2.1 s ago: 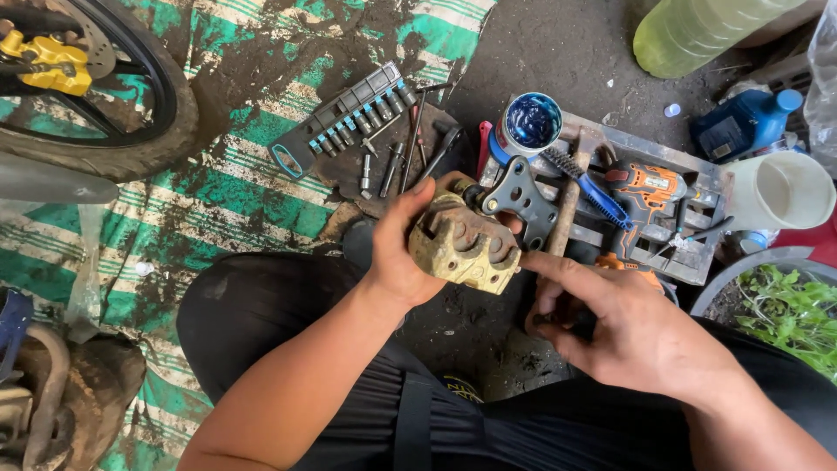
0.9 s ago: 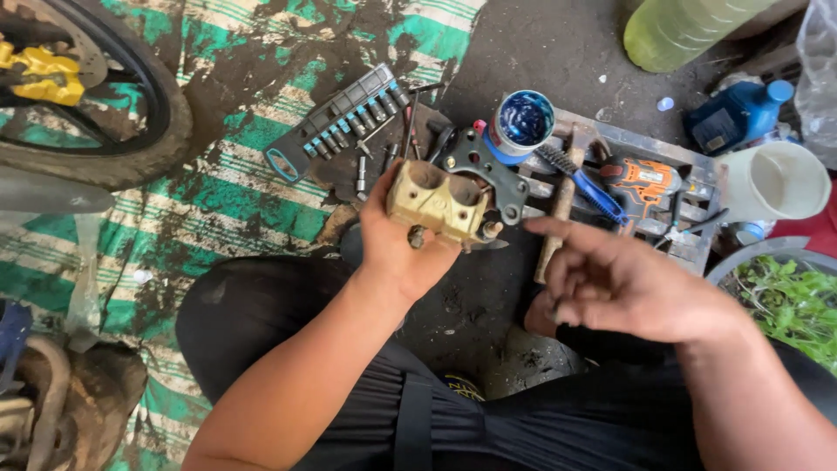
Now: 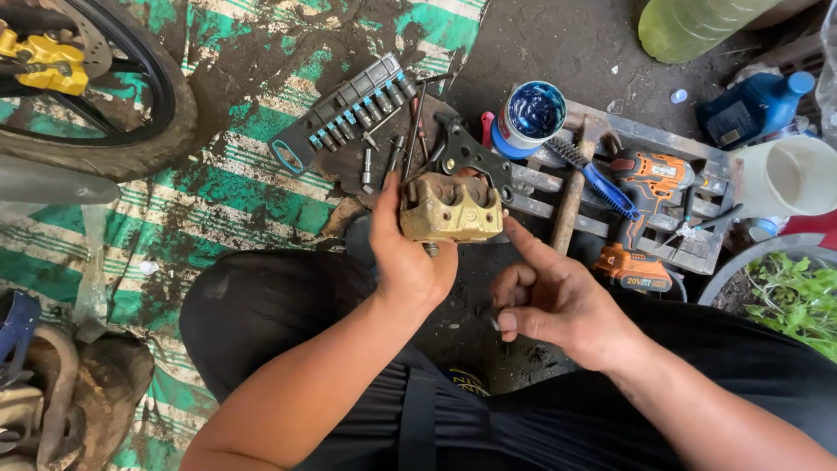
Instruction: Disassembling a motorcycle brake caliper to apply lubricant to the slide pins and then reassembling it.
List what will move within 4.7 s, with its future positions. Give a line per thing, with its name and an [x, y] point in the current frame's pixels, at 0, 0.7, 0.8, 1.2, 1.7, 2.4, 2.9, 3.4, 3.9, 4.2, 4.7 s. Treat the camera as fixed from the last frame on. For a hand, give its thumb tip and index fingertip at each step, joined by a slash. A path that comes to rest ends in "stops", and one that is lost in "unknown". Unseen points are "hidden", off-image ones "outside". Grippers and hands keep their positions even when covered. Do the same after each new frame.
gold brake caliper with black bracket: [451, 209] [453, 196] [461, 204] [471, 230] [468, 224] [444, 196] [469, 202] [457, 183] [454, 180] [459, 189] [445, 180]
small black rubber boot: [497, 322] [532, 297] [535, 303] hidden hidden [517, 333] hidden hidden hidden hidden [508, 297]
left hand: [390, 180]/[443, 167] [398, 162]/[429, 158] [408, 161]/[449, 170] [432, 169]/[462, 188] [433, 162]/[466, 188] [384, 160]/[430, 157] [414, 167]/[443, 159] [402, 161]/[439, 151] [396, 138]/[433, 146] [407, 131]/[423, 144] [386, 131]/[415, 135]
right hand: [505, 325]/[496, 219] [542, 300]/[532, 214] [548, 312]/[531, 221] [547, 324]/[517, 251] [547, 322]/[513, 261] [524, 337]/[499, 239] [532, 294]/[496, 238] [539, 276]/[515, 210] [542, 262]/[509, 217] [530, 256]/[494, 205] [517, 296]/[513, 201]

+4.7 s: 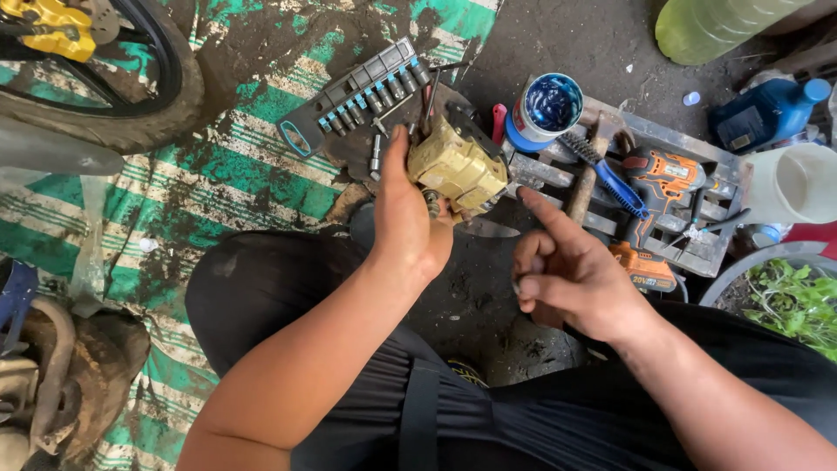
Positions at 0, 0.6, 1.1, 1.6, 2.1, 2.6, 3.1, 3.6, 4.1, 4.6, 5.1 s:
gold brake caliper with black bracket: [458, 167] [466, 181] [479, 234] [487, 260] [485, 255] [488, 256] [493, 236] [492, 230] [490, 234] [491, 232] [495, 255]
small black rubber boot: [517, 288] [548, 293] hidden hidden hidden hidden hidden hidden hidden hidden hidden
left hand: [402, 113]/[428, 121] [413, 141]/[450, 138] [454, 162]/[481, 194] [477, 187]/[525, 214] [481, 181]/[510, 212] [487, 183]/[509, 230] [477, 164]/[513, 186] [471, 162]/[498, 195] [470, 163]/[499, 197] [470, 165]/[513, 188] [477, 184]/[526, 198]
right hand: [526, 287]/[525, 192] [566, 296]/[524, 189] [620, 215]/[618, 168] [570, 267]/[561, 201] [573, 270]/[562, 199] [588, 277]/[579, 208] [572, 253]/[575, 196] [569, 251]/[584, 195] [565, 256]/[579, 197] [564, 246]/[580, 196] [560, 257]/[578, 193]

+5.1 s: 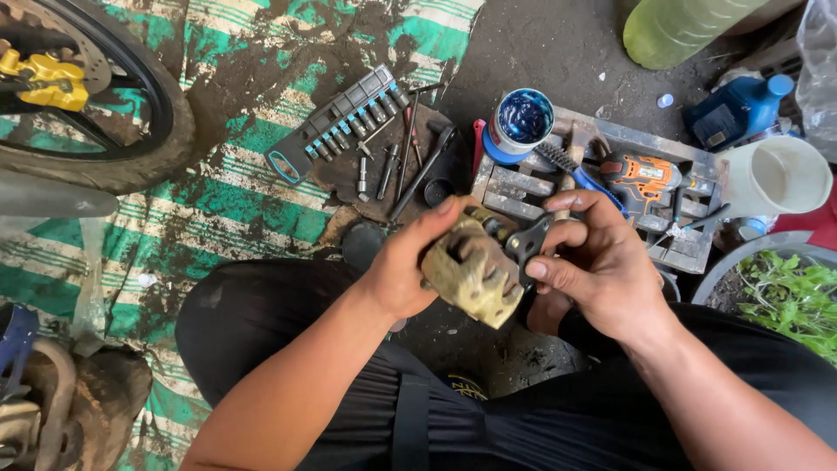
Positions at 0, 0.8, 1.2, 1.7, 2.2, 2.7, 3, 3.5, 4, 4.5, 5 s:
gold brake caliper with black bracket: [473, 272] [477, 270] [470, 227] [472, 221] [472, 226] [473, 224] [478, 229] [470, 220] [470, 210] stops
small black rubber boot: hidden hidden [558, 248] [521, 244] hidden hidden hidden hidden hidden hidden hidden
left hand: [449, 205]/[498, 215] [451, 219]/[495, 225] [426, 180]/[457, 184] [422, 179]/[462, 182] [423, 182]/[464, 200] [428, 179]/[470, 194] [437, 182]/[479, 197] [423, 176]/[463, 182] [434, 148]/[441, 157] [442, 150]/[445, 150] [442, 152]/[443, 147]
right hand: [537, 270]/[550, 208] [534, 263]/[540, 214] [566, 266]/[586, 216] [527, 258]/[548, 217] [501, 258]/[518, 219] [512, 263]/[516, 225] [514, 263]/[515, 227] [508, 252]/[503, 205] [505, 252]/[526, 191] [511, 248]/[514, 205] [520, 253]/[520, 197]

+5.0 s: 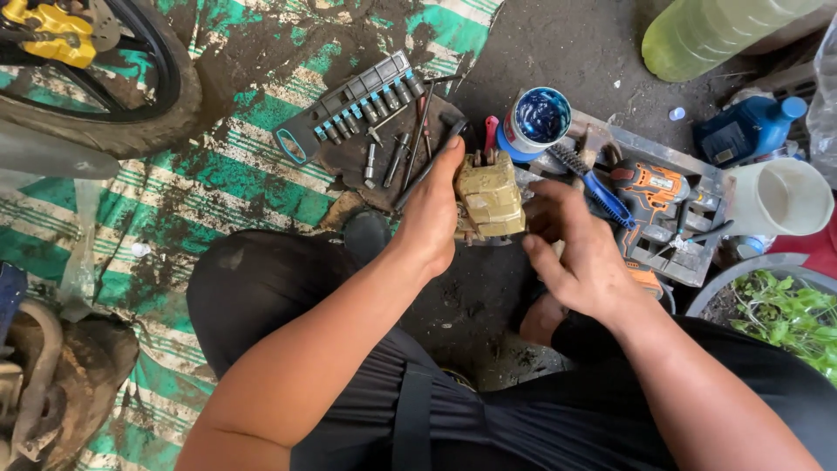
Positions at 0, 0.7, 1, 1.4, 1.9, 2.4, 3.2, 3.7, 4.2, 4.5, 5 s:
gold brake caliper with black bracket: [490, 195] [489, 196] [488, 196] [488, 198] [490, 196] [491, 197] [490, 222] [498, 283] [503, 290] stops
left hand: [464, 130]/[461, 129] [465, 128]/[463, 136] [463, 129]/[458, 139] [467, 130]/[461, 141] [467, 131]/[464, 138] [473, 127]/[467, 155] [459, 163]/[492, 186] [492, 311]/[520, 239] [500, 280]/[529, 241] [497, 259]/[537, 243] [497, 256]/[534, 245]
right hand: [531, 241]/[536, 184] [525, 232]/[527, 194] [528, 230]/[528, 193] [517, 241]/[526, 190] [524, 242]/[531, 196] [524, 242]/[534, 196] [526, 253]/[538, 216] [545, 242]/[535, 202] [573, 254]/[581, 182] [576, 257]/[584, 192] [579, 257]/[587, 198]

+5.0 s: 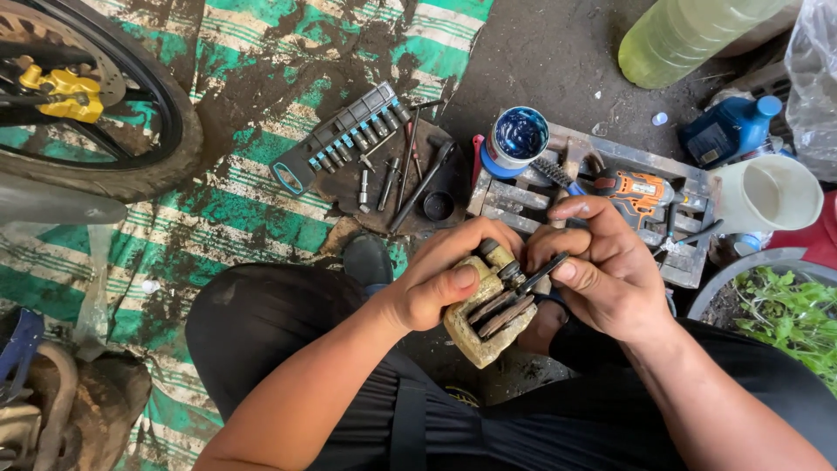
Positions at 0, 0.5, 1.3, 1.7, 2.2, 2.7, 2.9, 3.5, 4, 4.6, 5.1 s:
gold brake caliper with black bracket: [488, 311] [500, 281] [495, 293] [493, 301] [478, 254] [387, 210] [368, 219] [365, 196] [363, 180] stops
left hand: [472, 275]/[512, 262] [494, 249]/[516, 230] [490, 250]/[510, 236] [494, 267]/[514, 252] [452, 215]/[479, 208] [361, 188]/[373, 199] [350, 190]/[338, 205] [357, 172]/[332, 183] [393, 189]/[382, 175] [489, 234]/[483, 213] [417, 261]/[409, 261]
right hand: [558, 271]/[561, 214] [552, 238]/[561, 205] [540, 250]/[549, 205] [533, 277]/[556, 209] [532, 227]/[577, 164] [689, 181]/[719, 134] [646, 205]/[668, 162] [598, 253]/[611, 208] [724, 273]/[701, 246] [807, 207]/outside [783, 193]/[822, 145]

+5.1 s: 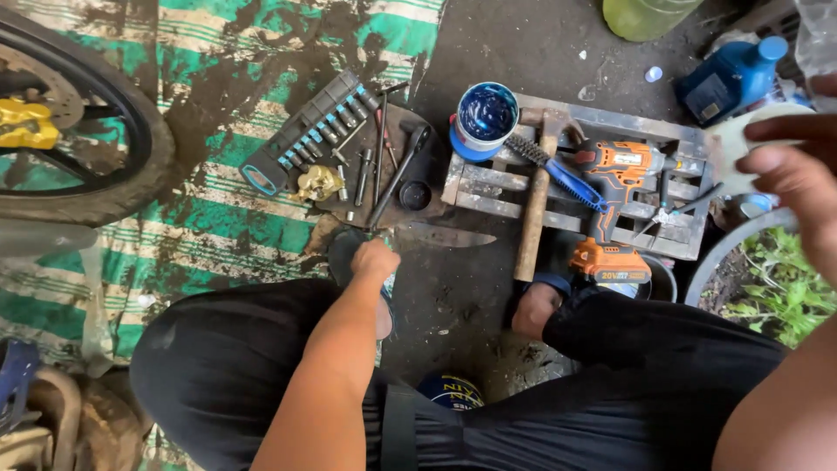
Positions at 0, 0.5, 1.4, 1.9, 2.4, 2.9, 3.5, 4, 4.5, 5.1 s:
white tub of blue grease: [487, 115] [487, 115] [487, 115] [479, 134] [556, 168] [527, 239] [506, 229] [478, 192] [483, 112] [478, 132]
round blue lid: [467, 147] [467, 147] [428, 158] [481, 126] [531, 151] [493, 239] [466, 223] [464, 171] [484, 103] [481, 118]
left hand: [390, 256]/[383, 256] [457, 174]/[415, 140] [435, 190]/[416, 131] [493, 163]/[460, 94] [545, 212]/[522, 87] [526, 308]/[493, 154] [505, 250]/[465, 168] [482, 222]/[461, 130] [509, 138]/[467, 64] [385, 269]/[384, 221]
right hand: [749, 158]/[791, 101] [784, 130]/[788, 100] [637, 191]/[675, 129] [620, 194]/[653, 138] [614, 114]/[535, 135] [561, 162]/[512, 175] [524, 216]/[538, 146] [510, 191]/[506, 186] [451, 334]/[459, 285] [564, 189]/[569, 162]

